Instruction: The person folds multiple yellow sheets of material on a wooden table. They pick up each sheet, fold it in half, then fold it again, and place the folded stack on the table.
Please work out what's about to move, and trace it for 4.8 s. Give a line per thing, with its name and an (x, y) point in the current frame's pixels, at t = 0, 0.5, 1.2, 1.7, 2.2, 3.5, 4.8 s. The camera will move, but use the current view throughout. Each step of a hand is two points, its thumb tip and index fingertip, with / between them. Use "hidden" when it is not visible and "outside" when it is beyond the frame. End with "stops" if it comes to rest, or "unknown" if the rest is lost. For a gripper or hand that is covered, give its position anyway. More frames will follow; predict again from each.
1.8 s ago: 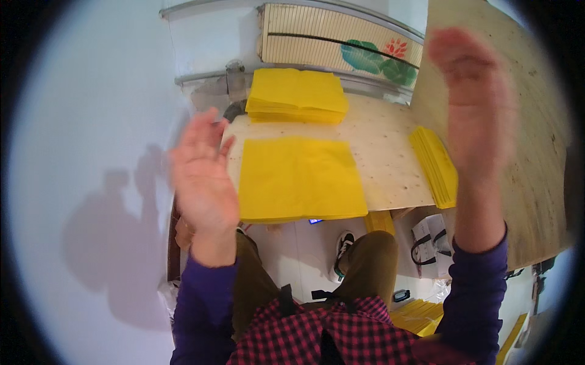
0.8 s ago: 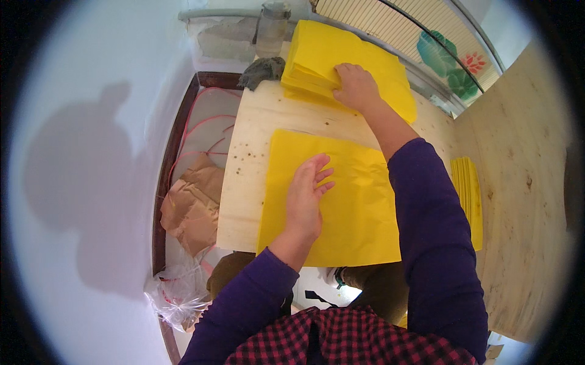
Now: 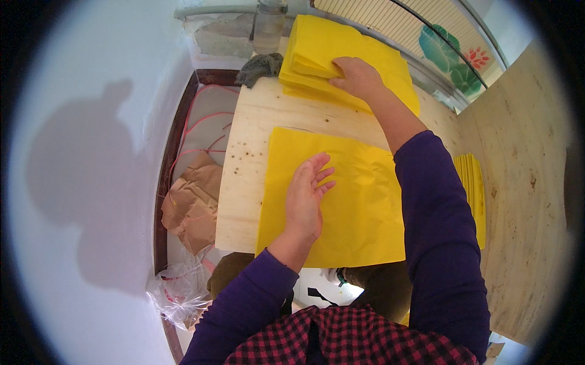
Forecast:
thick stack of creased yellow sheets: (347, 55) (346, 43) (356, 26) (354, 34) (350, 35) (357, 35) (350, 46)
thin stack of smooth yellow sheets: hidden hidden (346, 68) (352, 69) (355, 69) (361, 63) (243, 224)
right hand: (334, 81)/(336, 62) (355, 54)/(355, 47) (379, 29)/(382, 29) (376, 32)/(378, 35) (367, 41)/(369, 39) (407, 42)/(406, 38) (383, 54)/(380, 50)

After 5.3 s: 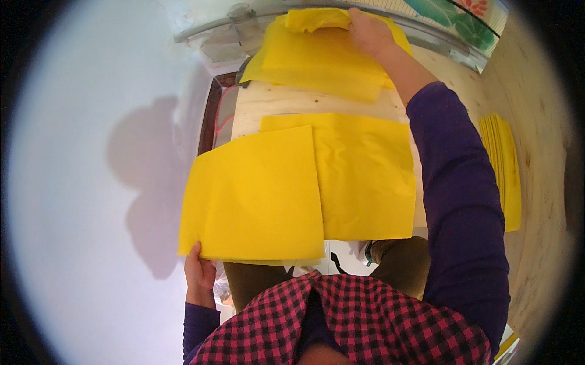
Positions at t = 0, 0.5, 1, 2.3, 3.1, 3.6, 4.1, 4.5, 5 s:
thick stack of creased yellow sheets: (324, 22) (305, 27) (323, 44) (329, 49) stops
thin stack of smooth yellow sheets: (256, 196) (256, 197) (259, 196) (276, 221) (342, 179) stops
left hand: (197, 243)/(200, 233) (200, 247)/(201, 235) (200, 246)/(202, 234) (171, 272)/(158, 238) (271, 239)/(277, 255) (288, 86)/(290, 89) (318, 73)/(319, 83) (341, 77)/(345, 87) (334, 77)/(332, 86)
right hand: (352, 25)/(353, 18) (310, 21)/(312, 15) (290, 81)/(302, 59) (372, 231)/(366, 201) (424, 211)/(426, 202) (388, 88)/(387, 94) (378, 86)/(382, 91) (388, 72)/(392, 72) (378, 78)/(379, 85)

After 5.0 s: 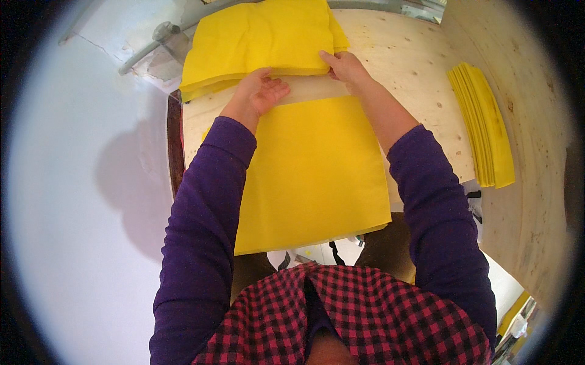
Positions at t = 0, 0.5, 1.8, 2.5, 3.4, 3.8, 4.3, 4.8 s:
thick stack of creased yellow sheets: (261, 38) (253, 29) (257, 39) (260, 40) (259, 27) (259, 21) stops
left hand: (270, 67)/(274, 77) (252, 48)/(267, 51) (250, 70)/(252, 65) (254, 50)/(275, 43) unknown
right hand: (318, 55)/(323, 61) (306, 15)/(304, 14) (316, 35)/(311, 36) (317, 56)/(311, 52) (294, 60)/(299, 61) (299, 56)/(304, 57) (297, 54)/(307, 56) (298, 61)/(304, 63)

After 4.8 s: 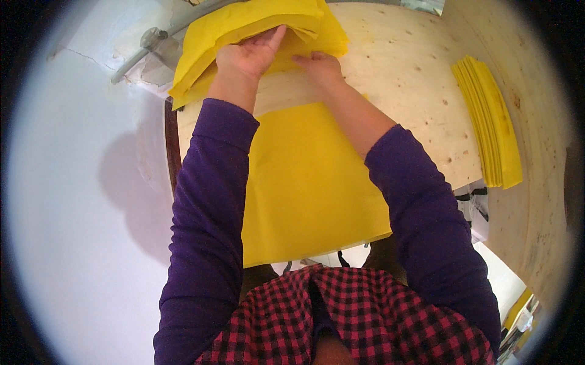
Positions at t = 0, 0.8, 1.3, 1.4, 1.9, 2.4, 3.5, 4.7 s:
thick stack of creased yellow sheets: (249, 20) (255, 34) (252, 35) (252, 34) (252, 42) stops
left hand: (229, 28)/(252, 13) (261, 42)/(268, 42) (251, 54)/(258, 51) (249, 53)/(256, 48) (256, 65)/(260, 62) (230, 76)/(236, 91) (182, 79)/(182, 82) (182, 83)/(188, 89)
right hand: (295, 61)/(301, 62) (304, 57)/(302, 56) (310, 54)/(301, 53) (309, 55)/(299, 53) (313, 50)/(304, 47) (302, 38)/(299, 39) (313, 33)/(310, 34) (320, 35)/(315, 39)

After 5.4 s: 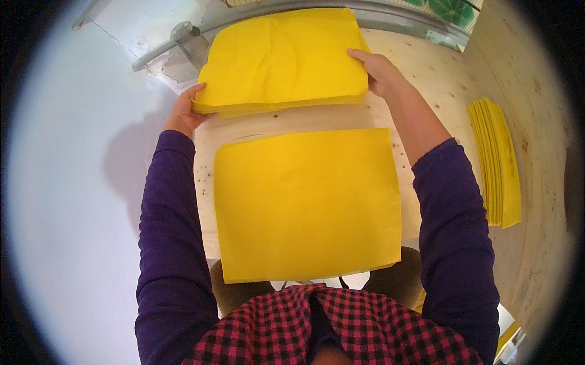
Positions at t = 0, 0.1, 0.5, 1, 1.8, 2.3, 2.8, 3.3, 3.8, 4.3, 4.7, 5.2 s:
thick stack of creased yellow sheets: (282, 60) (280, 60) (279, 55) (290, 35) (294, 47) (291, 78) stops
left hand: (203, 83)/(209, 84) (202, 82)/(208, 83) (191, 69)/(197, 68) (198, 48)/(201, 49) (220, 64)/(221, 67) (209, 90)/(203, 82) (240, 189)/(237, 181) (242, 190)/(240, 178) (245, 172)/(242, 161) (242, 175)/(239, 163) (236, 177)/(234, 161) unknown
right hand: (347, 51)/(344, 57) (345, 49)/(342, 54) (340, 30)/(338, 27) (359, 13)/(365, 8) (361, 34)/(361, 25) (401, 71)/(403, 61) (368, 170)/(369, 156) (359, 169)/(360, 154) (361, 151)/(364, 136) (365, 143)/(370, 129) (365, 154)/(368, 134) (359, 172)/(367, 144)

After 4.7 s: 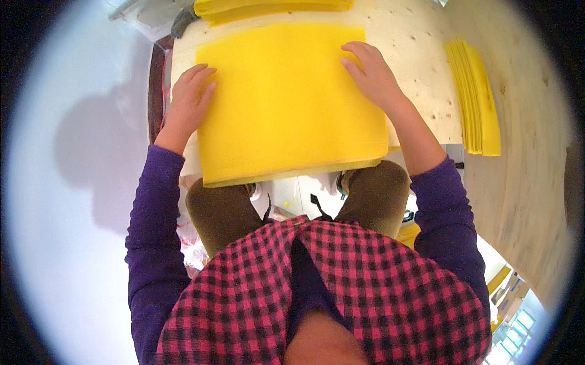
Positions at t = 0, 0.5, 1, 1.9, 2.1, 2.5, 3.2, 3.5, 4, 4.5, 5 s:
right hand: (344, 59)/(346, 45) (337, 79)/(344, 56) (346, 51)/(352, 36) (353, 84)/(356, 73) (348, 75)/(351, 64) (347, 80)/(352, 70) (374, 122)/(378, 108) (387, 141)/(392, 127) (384, 121)/(386, 112) (377, 109)/(379, 109) (387, 104)/(385, 93)

